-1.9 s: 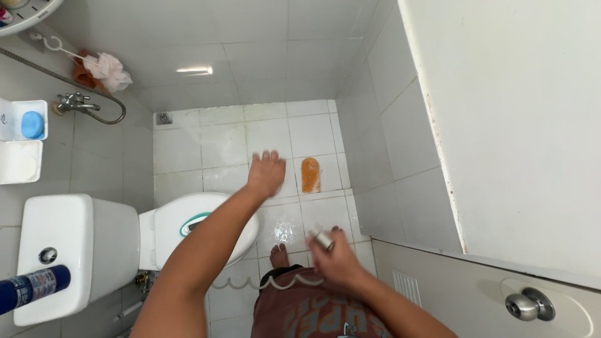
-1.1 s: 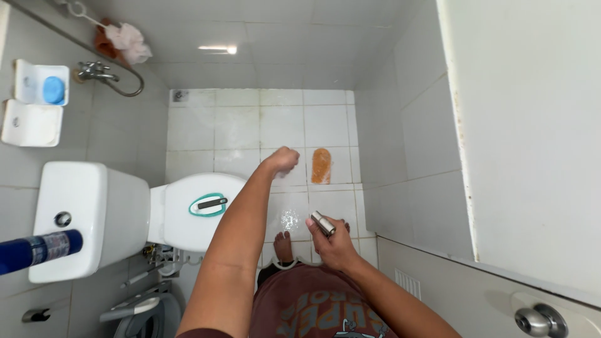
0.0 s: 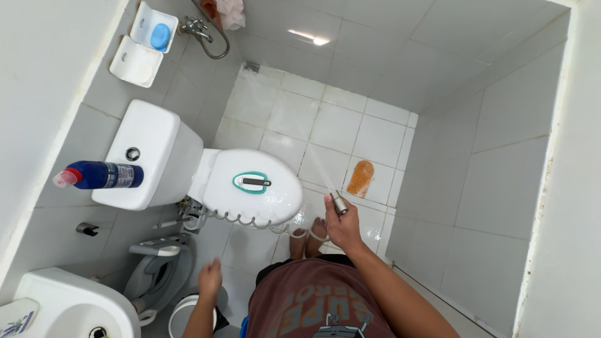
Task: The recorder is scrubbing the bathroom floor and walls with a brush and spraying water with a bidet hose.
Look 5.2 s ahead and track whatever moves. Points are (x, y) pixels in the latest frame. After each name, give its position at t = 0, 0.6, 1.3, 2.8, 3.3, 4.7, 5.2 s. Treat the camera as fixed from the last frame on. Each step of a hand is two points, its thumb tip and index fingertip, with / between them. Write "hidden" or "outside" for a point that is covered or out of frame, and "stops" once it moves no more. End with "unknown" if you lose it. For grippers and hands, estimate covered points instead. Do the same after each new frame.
chrome bidet sprayer with coiled hose: (339, 205) (357, 183) (343, 196) (415, 237) (434, 251) outside (403, 322)
left hand: (219, 257)/(221, 270) (207, 267)/(215, 279) (187, 245)/(195, 258) (202, 219)/(207, 233) (203, 217)/(206, 229) (217, 198)/(216, 213) (241, 238)/(241, 252)
right hand: (325, 197)/(326, 214) (345, 173)/(344, 192) (335, 184)/(329, 202) (418, 219)/(400, 234) (441, 231)/(421, 243) (421, 334)/(403, 332) (411, 304)/(400, 310)

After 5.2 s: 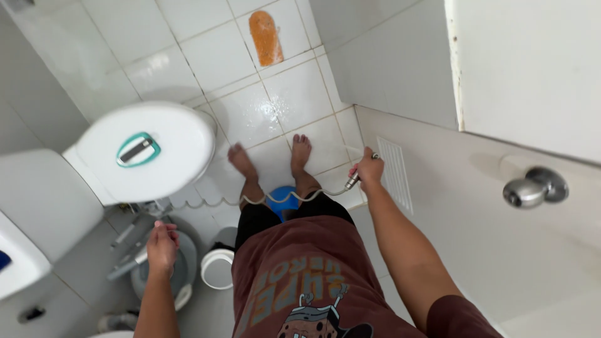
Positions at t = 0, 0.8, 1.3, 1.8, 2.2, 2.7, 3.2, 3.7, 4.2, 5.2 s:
chrome bidet sprayer with coiled hose: (365, 167) (373, 117) (353, 103) (301, 159) (321, 179) (317, 189) (305, 204) (285, 206) (308, 159) (311, 160)
left hand: (158, 219)/(175, 227) (176, 216)/(199, 218) (260, 280)/(283, 269) (302, 299)/(318, 284) (339, 303)/(352, 287) (350, 288)/(361, 277) (356, 288)/(367, 276) (359, 295)/(369, 281) (364, 291)/(374, 278) (388, 277)/(398, 265)
right hand: (365, 147)/(358, 158) (374, 90)/(369, 108) (345, 79)/(346, 90) (298, 165)/(298, 155) (326, 186)/(327, 179) (326, 197)/(327, 192) (312, 212)/(312, 206) (296, 217)/(294, 211) (318, 164)/(319, 158) (321, 166)/(320, 161)

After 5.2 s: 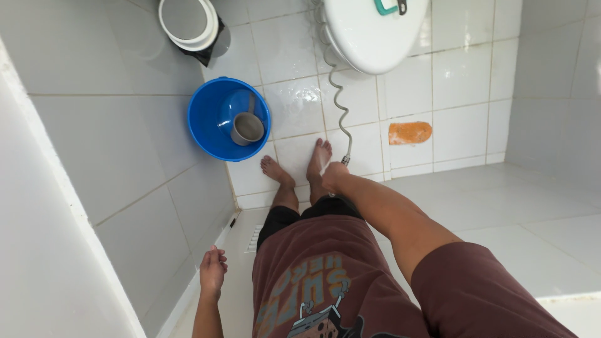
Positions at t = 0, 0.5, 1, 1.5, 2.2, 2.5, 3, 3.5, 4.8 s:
chrome bidet sprayer with coiled hose: (338, 177) (345, 154) (343, 168) (349, 207) (331, 197) (322, 169) (341, 220) (371, 224) (413, 199)
left hand: (214, 247)/(225, 256) (214, 226)/(224, 236) (200, 168)/(204, 183) (202, 94)/(203, 113) (213, 75)/(212, 99) (190, 89)/(190, 112) (207, 87)/(205, 110) (253, 79)/(249, 103) (294, 58)/(285, 87)
right hand: (332, 187)/(334, 185) (332, 163)/(335, 160) (357, 146)/(342, 153) (369, 202)/(356, 201) (351, 188)/(336, 193) (341, 158)/(325, 163) (360, 216)/(351, 215) (390, 220)/(377, 218) (429, 192)/(417, 190)

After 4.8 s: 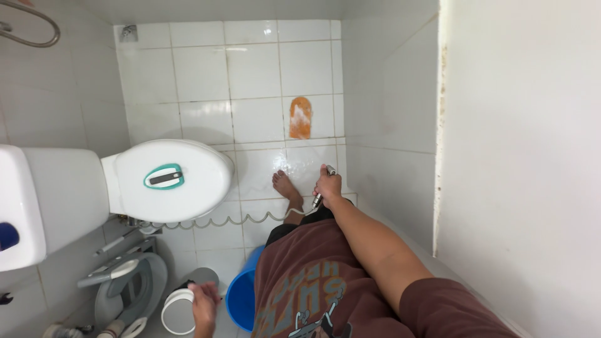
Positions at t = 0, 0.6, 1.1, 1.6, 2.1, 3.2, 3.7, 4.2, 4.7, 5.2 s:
chrome bidet sprayer with coiled hose: (326, 182) (315, 175) (313, 169) (316, 167) (316, 170) (287, 158) (295, 155) (314, 164) (317, 168) (318, 166)
left hand: (189, 283)/(214, 284) (151, 238)/(179, 243) (159, 242)/(186, 249) (158, 233)/(185, 240) (160, 236)/(187, 243) (158, 248)/(187, 251) stops
right hand: (321, 165)/(317, 177) (312, 159)/(305, 170) (311, 152)/(305, 168) (312, 150)/(307, 166) (312, 153)/(307, 168) (279, 144)/(281, 162) (286, 139)/(285, 155) (308, 146)/(307, 163) (314, 150)/(312, 164) (315, 150)/(312, 165)

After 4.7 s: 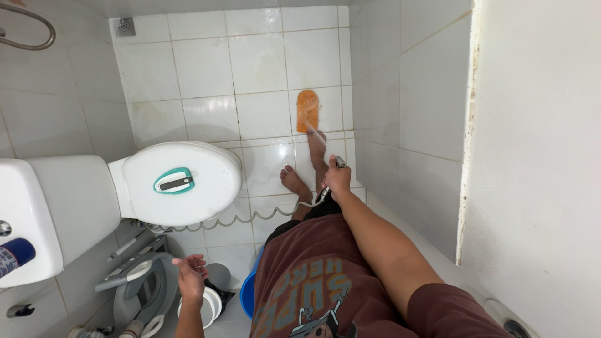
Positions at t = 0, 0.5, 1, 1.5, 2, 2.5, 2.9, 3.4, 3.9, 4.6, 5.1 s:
left hand: (175, 256)/(203, 257) (174, 259)/(202, 259) (172, 261)/(201, 261) (174, 262)/(203, 262) (177, 260)/(206, 260) (177, 261)/(206, 261) (177, 262)/(205, 261) (180, 262)/(208, 262) (182, 260)/(210, 260) (181, 252)/(208, 255) (181, 245)/(208, 248)
right hand: (332, 154)/(329, 168) (332, 154)/(329, 170) (332, 151)/(329, 167) (329, 153)/(326, 169) (326, 154)/(322, 172) (326, 153)/(321, 172) (323, 154)/(319, 171) (323, 158)/(320, 175) (326, 164)/(322, 179) (333, 162)/(329, 180) (335, 162)/(330, 179)

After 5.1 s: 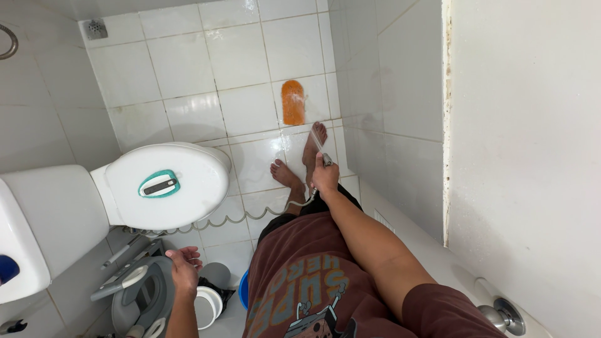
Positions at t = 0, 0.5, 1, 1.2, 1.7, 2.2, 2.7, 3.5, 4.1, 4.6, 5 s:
chrome bidet sprayer with coiled hose: (324, 169) (321, 168) (318, 170) (318, 170) (314, 175) (326, 184) (345, 202) (357, 231) (374, 246) (370, 251) (360, 244)
left hand: (167, 250)/(196, 251) (169, 255)/(198, 255) (167, 259)/(196, 258) (166, 259)/(195, 258) (170, 263)/(199, 262) (175, 250)/(203, 252) (188, 228)/(210, 235) (216, 284)/(235, 291) (247, 243)/(231, 240) (242, 249)/(238, 258) (264, 248)/(258, 257)
right hand: (317, 153)/(314, 171) (315, 151)/(312, 171) (311, 153)/(308, 172) (310, 154)/(308, 174) (307, 158)/(306, 178) (323, 167)/(318, 182) (343, 184)/(338, 198) (358, 212)/(354, 222) (374, 228)/(376, 240) (372, 232)/(370, 245) (361, 228)/(359, 238)

